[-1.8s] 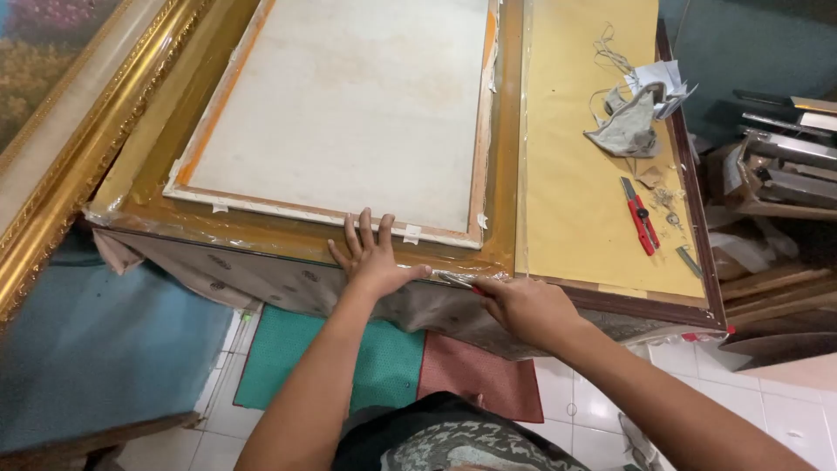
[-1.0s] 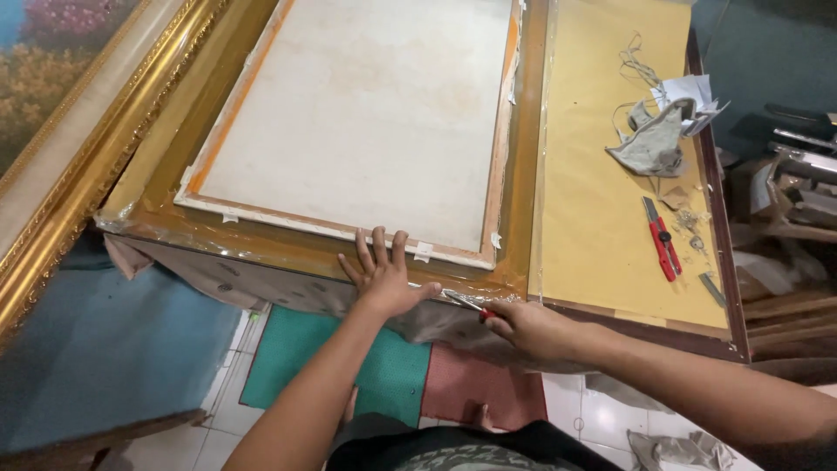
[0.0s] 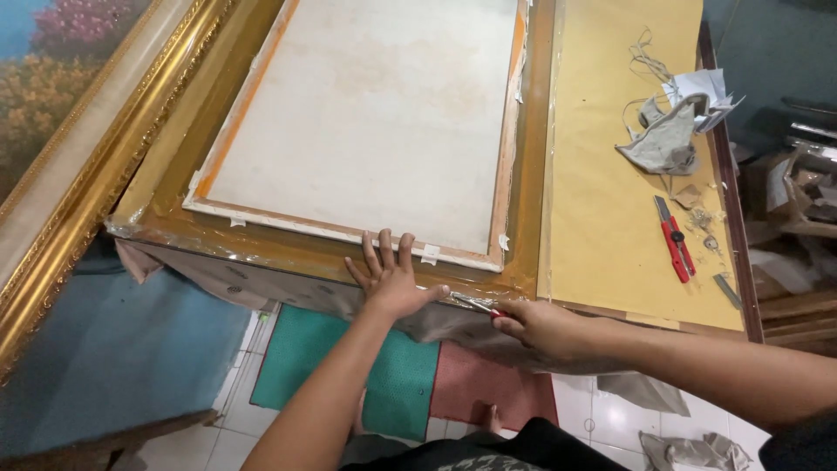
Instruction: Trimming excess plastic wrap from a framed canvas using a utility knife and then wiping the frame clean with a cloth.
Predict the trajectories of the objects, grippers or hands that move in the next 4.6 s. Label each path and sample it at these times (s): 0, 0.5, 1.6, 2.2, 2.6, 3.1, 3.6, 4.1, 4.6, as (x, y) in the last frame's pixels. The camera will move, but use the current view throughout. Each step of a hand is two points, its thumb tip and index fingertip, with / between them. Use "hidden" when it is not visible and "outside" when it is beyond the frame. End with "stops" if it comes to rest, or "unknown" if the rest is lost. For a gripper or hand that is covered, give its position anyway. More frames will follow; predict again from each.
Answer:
red and black handled screwdriver: (494, 313) (487, 325) (507, 240) (513, 243) stops
left hand: (448, 291)/(411, 240) (450, 291)/(410, 240) (450, 288)/(449, 286) (449, 302)/(447, 298) (453, 293)/(449, 291) (456, 295)/(451, 289) (446, 302)/(445, 301) (447, 291)/(447, 289) (446, 287)/(447, 282)
right hand: (496, 319)/(493, 317) (489, 315)/(507, 340) (500, 255)/(508, 252) (503, 256)/(512, 258) stops

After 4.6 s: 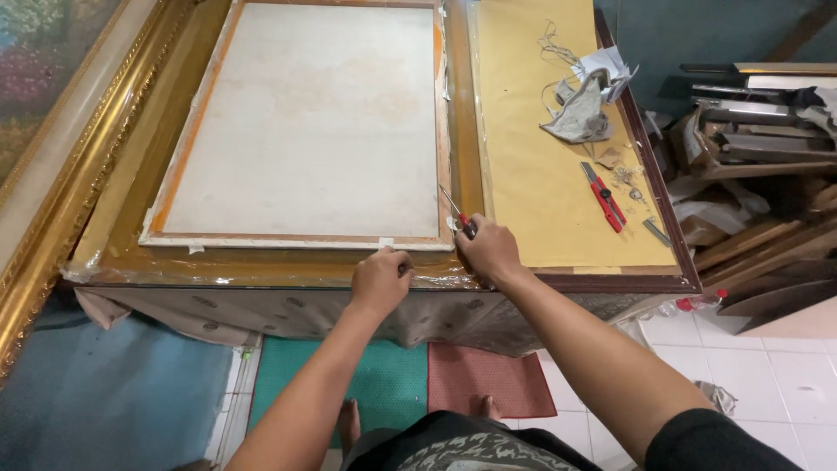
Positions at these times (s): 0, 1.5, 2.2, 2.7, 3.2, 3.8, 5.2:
red and black handled screwdriver: (464, 218) (579, 264) (661, 177) (454, 257) (434, 269) (414, 282) (420, 290)
left hand: (409, 273)/(409, 269) (543, 284)/(544, 285) (420, 271)/(413, 260) (393, 297)/(390, 282) (371, 285)/(369, 271) (374, 269)/(340, 230) (380, 269)/(348, 234)
right hand: (453, 237)/(465, 238) (553, 285)/(559, 278) (645, 194)/(650, 190) (460, 276)/(457, 263) (436, 295)/(437, 280) (423, 294)/(414, 278) (416, 294)/(422, 304)

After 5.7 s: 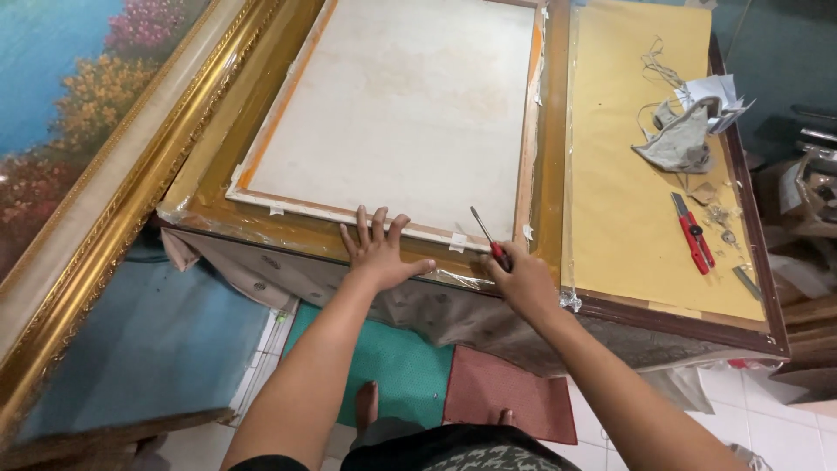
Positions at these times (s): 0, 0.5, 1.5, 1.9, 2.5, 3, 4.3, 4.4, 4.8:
red and black handled screwdriver: (496, 249) (496, 236) (495, 237) (495, 237) (495, 237) (493, 240) (749, 272) (771, 248) (762, 229)
left hand: (434, 267)/(408, 225) (432, 269)/(429, 265) (435, 263)/(429, 264) (434, 269)/(433, 267) (429, 263)/(426, 264) (427, 286)/(426, 279) (574, 296)/(574, 288) (548, 290)/(546, 277) (480, 272)/(478, 265)
right hand: (483, 262)/(490, 252) (485, 254)/(493, 253) (486, 256)/(491, 254) (485, 255)/(493, 255) (481, 255)/(489, 256) (482, 256)/(489, 257) (708, 275)/(714, 278) (740, 257)/(747, 258) (735, 239)/(739, 248)

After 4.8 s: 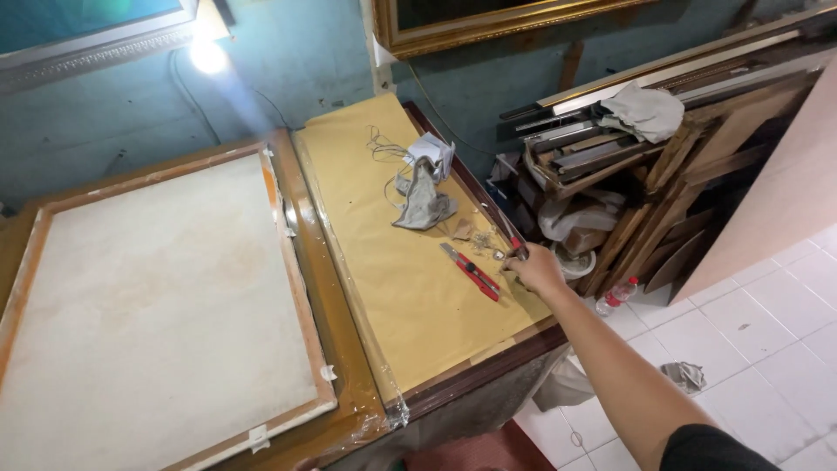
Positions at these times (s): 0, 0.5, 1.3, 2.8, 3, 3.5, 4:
red and black handled screwdriver: (515, 243) (361, 328) outside outside outside outside outside
left hand: (327, 434)/(324, 425) outside outside outside outside outside outside
right hand: (505, 262)/(513, 266) (344, 358)/(357, 351) outside outside outside outside outside

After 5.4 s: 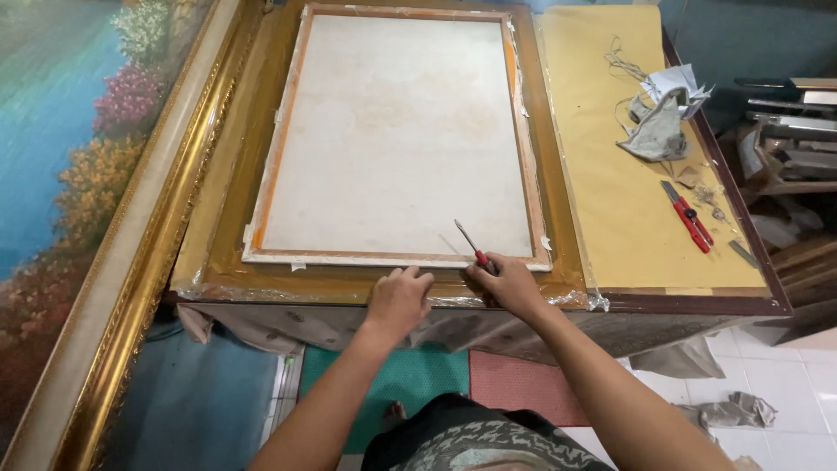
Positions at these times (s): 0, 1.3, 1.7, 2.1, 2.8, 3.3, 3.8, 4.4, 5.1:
red and black handled screwdriver: (480, 256) (478, 257) (478, 256) (478, 255) (474, 255) (447, 265) (449, 264) (504, 227) (683, 217)
left hand: (421, 300)/(425, 294) (423, 298)/(415, 296) (420, 299)/(416, 295) (420, 296)/(412, 295) (422, 282)/(425, 274) (426, 286)/(429, 277) (427, 290)/(429, 280) (474, 255)/(477, 254) (599, 237)/(595, 229)
right hand: (461, 274)/(469, 277) (461, 270)/(470, 273) (462, 270)/(471, 275) (460, 270)/(469, 273) (459, 272)/(467, 271) (425, 286)/(432, 280) (433, 283)/(435, 277) (485, 248)/(485, 245) (658, 229)/(661, 230)

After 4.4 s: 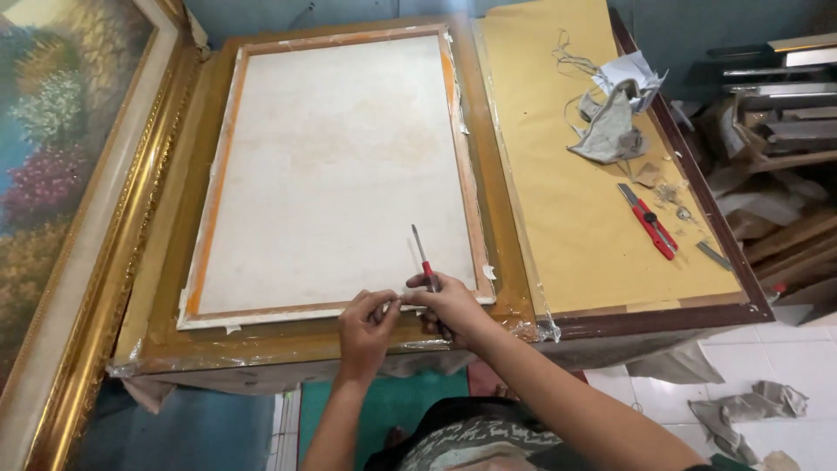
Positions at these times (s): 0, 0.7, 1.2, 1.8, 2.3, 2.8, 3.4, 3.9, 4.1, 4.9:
red and black handled screwdriver: (428, 268) (630, 231) (723, 206) (589, 226) (378, 340) (365, 347) (355, 351) (367, 346) (366, 345) (369, 316)
left hand: (398, 302)/(401, 300) (539, 263)/(536, 254) (522, 255)/(518, 244) (415, 290)/(414, 286) (338, 358)/(335, 342) (317, 341)/(292, 301) stops
right hand: (406, 295)/(411, 289) (602, 247)/(608, 247) (692, 221)/(702, 222) (571, 242)/(573, 243) (393, 362)/(389, 342) (371, 357)/(373, 342) (363, 361)/(362, 353) (365, 352)/(371, 346) (361, 354)/(372, 347) (360, 308)/(378, 330)

